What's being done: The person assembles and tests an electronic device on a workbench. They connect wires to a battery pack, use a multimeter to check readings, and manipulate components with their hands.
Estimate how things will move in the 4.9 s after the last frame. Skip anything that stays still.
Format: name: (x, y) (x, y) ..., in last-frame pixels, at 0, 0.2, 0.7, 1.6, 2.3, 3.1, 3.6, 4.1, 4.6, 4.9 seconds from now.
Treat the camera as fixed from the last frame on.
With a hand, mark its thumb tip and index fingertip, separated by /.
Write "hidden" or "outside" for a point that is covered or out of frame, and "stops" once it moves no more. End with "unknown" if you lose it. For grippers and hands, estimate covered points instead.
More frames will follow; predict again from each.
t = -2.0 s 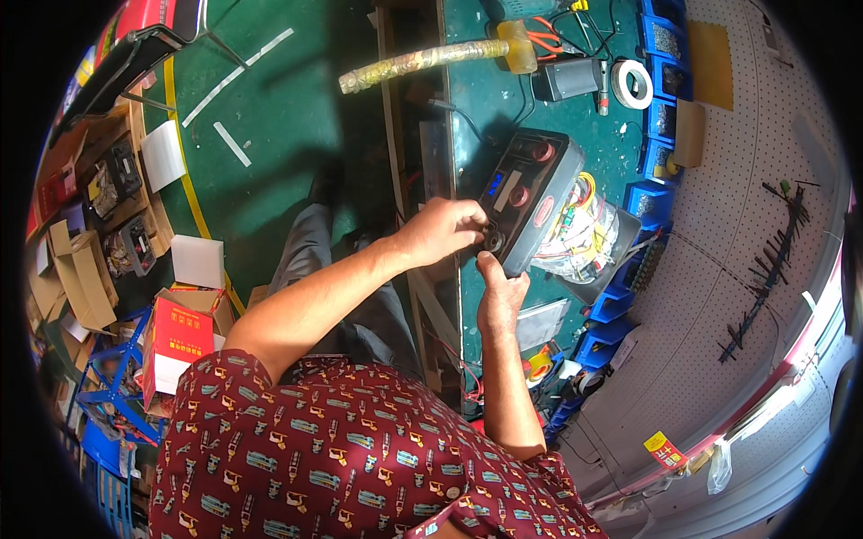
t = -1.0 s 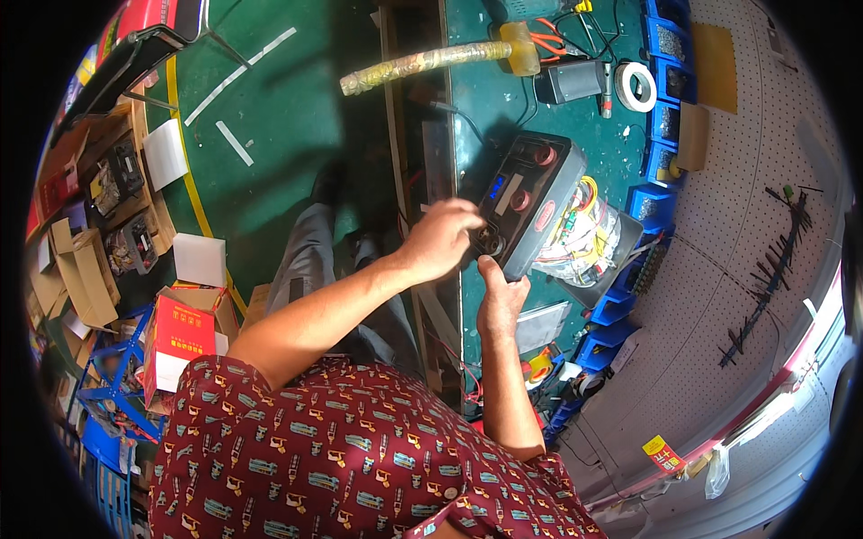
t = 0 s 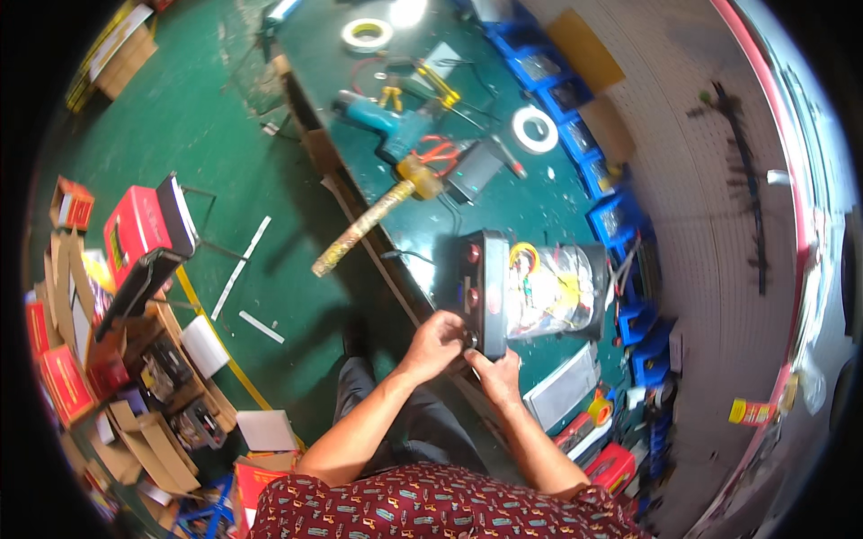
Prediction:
metal nut driver with red tip: (508, 156) (508, 156) (508, 156) (508, 156) (508, 156) (538, 152) (433, 339) (451, 332) stops
left hand: (461, 335)/(460, 325) (452, 329)/(453, 323) (446, 336)/(447, 324) (446, 329)/(447, 331) (453, 340)/(451, 342) (532, 158)/(538, 152) (423, 344)/(423, 340) (446, 330)/(439, 340) (448, 341)/(439, 337) (453, 331)/(438, 343)

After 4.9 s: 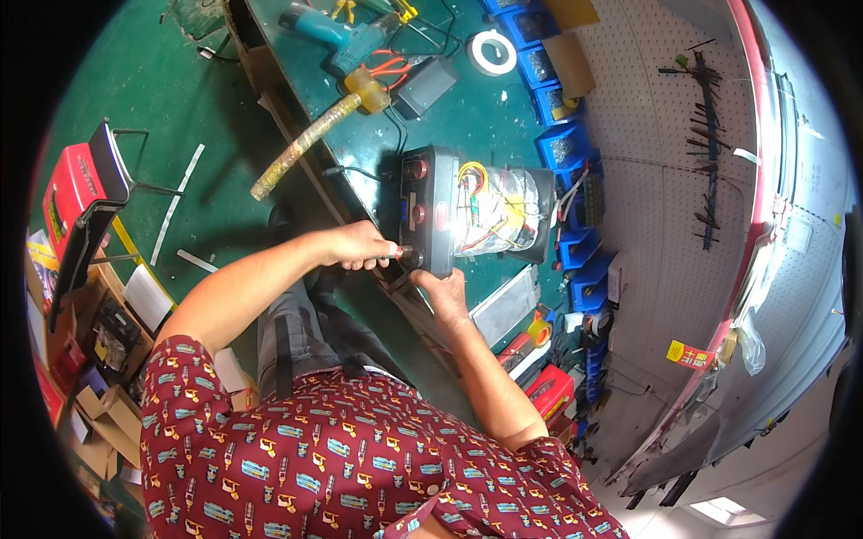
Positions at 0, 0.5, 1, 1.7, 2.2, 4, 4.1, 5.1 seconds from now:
metal nut driver with red tip: (391, 252) (375, 262) (382, 262) (400, 255) (373, 61) (424, 52) stops
black charger cable with plug: (333, 170) (333, 170) (333, 170) (333, 170) (333, 170) (377, 236) (378, 236) (402, 250)
left hand: (397, 251)/(382, 264) (401, 255)/(390, 272) (402, 249)/(399, 268) (401, 263)/(388, 260) (365, 83)/(363, 54) (384, 246)/(388, 235) (383, 245)/(387, 234) (395, 252)/(392, 248)

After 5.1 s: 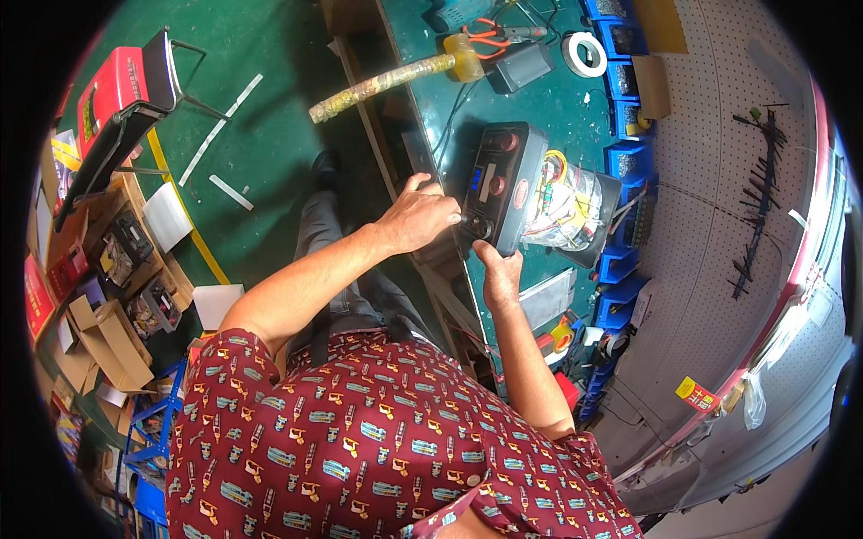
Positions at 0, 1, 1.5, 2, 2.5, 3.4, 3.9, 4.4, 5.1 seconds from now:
yellow mallet with taped handle: (394, 77) (394, 77) (394, 77) (394, 77) (401, 79) outside outside stops
left hand: (454, 219)/(452, 215) (455, 221)/(453, 214) (307, 232)/(306, 220) (324, 170)/(325, 163) (359, 107)/(356, 86) outside outside (342, 91)/(357, 91) (317, 76)/(327, 78)
right hand: (477, 244)/(481, 233) (468, 239)/(471, 233) (464, 297)/(461, 294) (435, 327)/(429, 331) (370, 336)/(366, 338) (301, 343)/(297, 342) (245, 306)/(240, 307) (221, 295)/(216, 294) (238, 285)/(236, 283)

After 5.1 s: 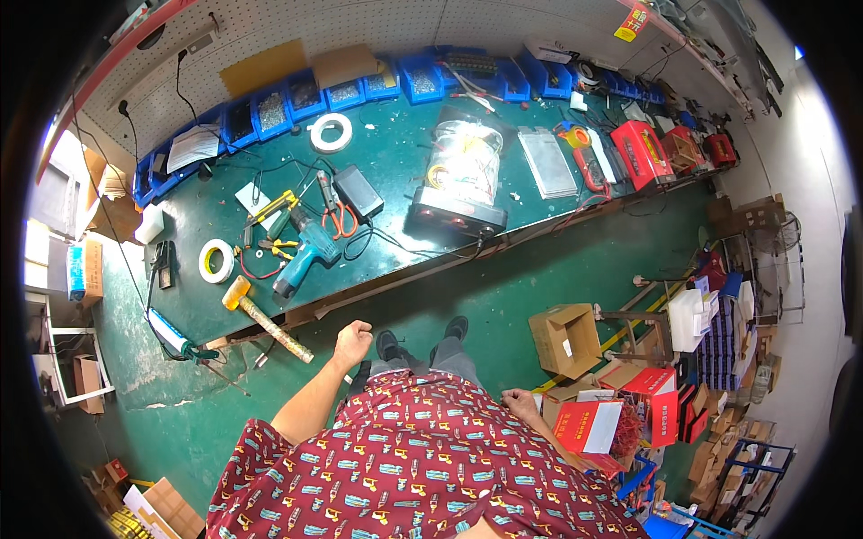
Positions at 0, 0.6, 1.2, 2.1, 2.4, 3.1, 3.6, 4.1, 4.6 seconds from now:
left hand: (368, 335)/(368, 328) (368, 337)/(369, 330) (373, 270)/(374, 270) (429, 145)/(427, 149) (459, 142)/(458, 140) (485, 151)/(487, 143) (486, 143)/(482, 140) (467, 147)/(458, 152) (468, 147)/(460, 150)
right hand: (504, 397)/(503, 398) (505, 394)/(504, 395) (508, 395)/(507, 398) (545, 282)/(541, 283) (521, 183)/(518, 181) (494, 146)/(494, 140) (493, 139)/(492, 139) (477, 142)/(468, 135) (476, 143)/(467, 136)

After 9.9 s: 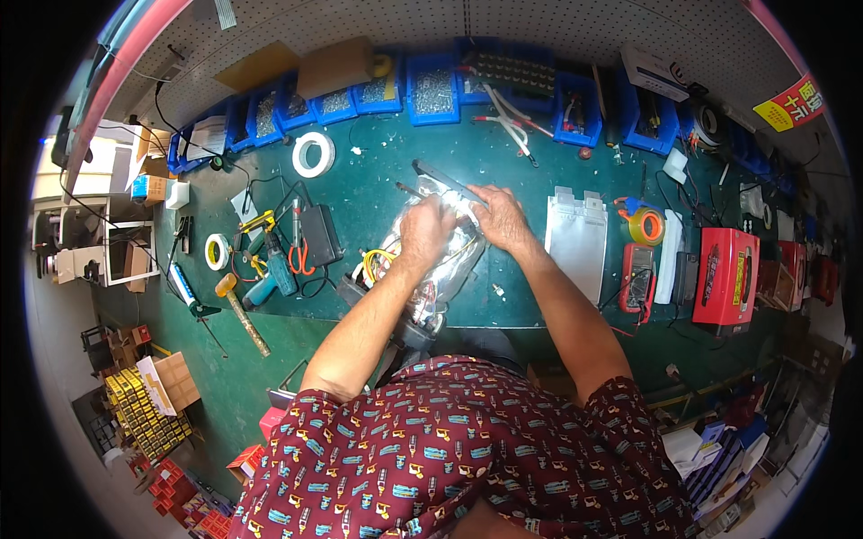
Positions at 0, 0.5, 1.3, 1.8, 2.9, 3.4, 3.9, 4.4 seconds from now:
left hand: (450, 210)/(441, 214) (452, 210)/(441, 213) (450, 211)/(443, 214) (450, 210)/(443, 212) (453, 210)/(442, 210) (456, 208)/(446, 207) (419, 226)/(417, 219) (352, 291)/(352, 283)
right hand: (473, 207)/(470, 188) (474, 208)/(469, 189) (473, 208)/(470, 189) (474, 207)/(470, 189) (475, 206)/(471, 187) (476, 207)/(472, 187) (500, 208)/(496, 186) (502, 371)/(502, 364)

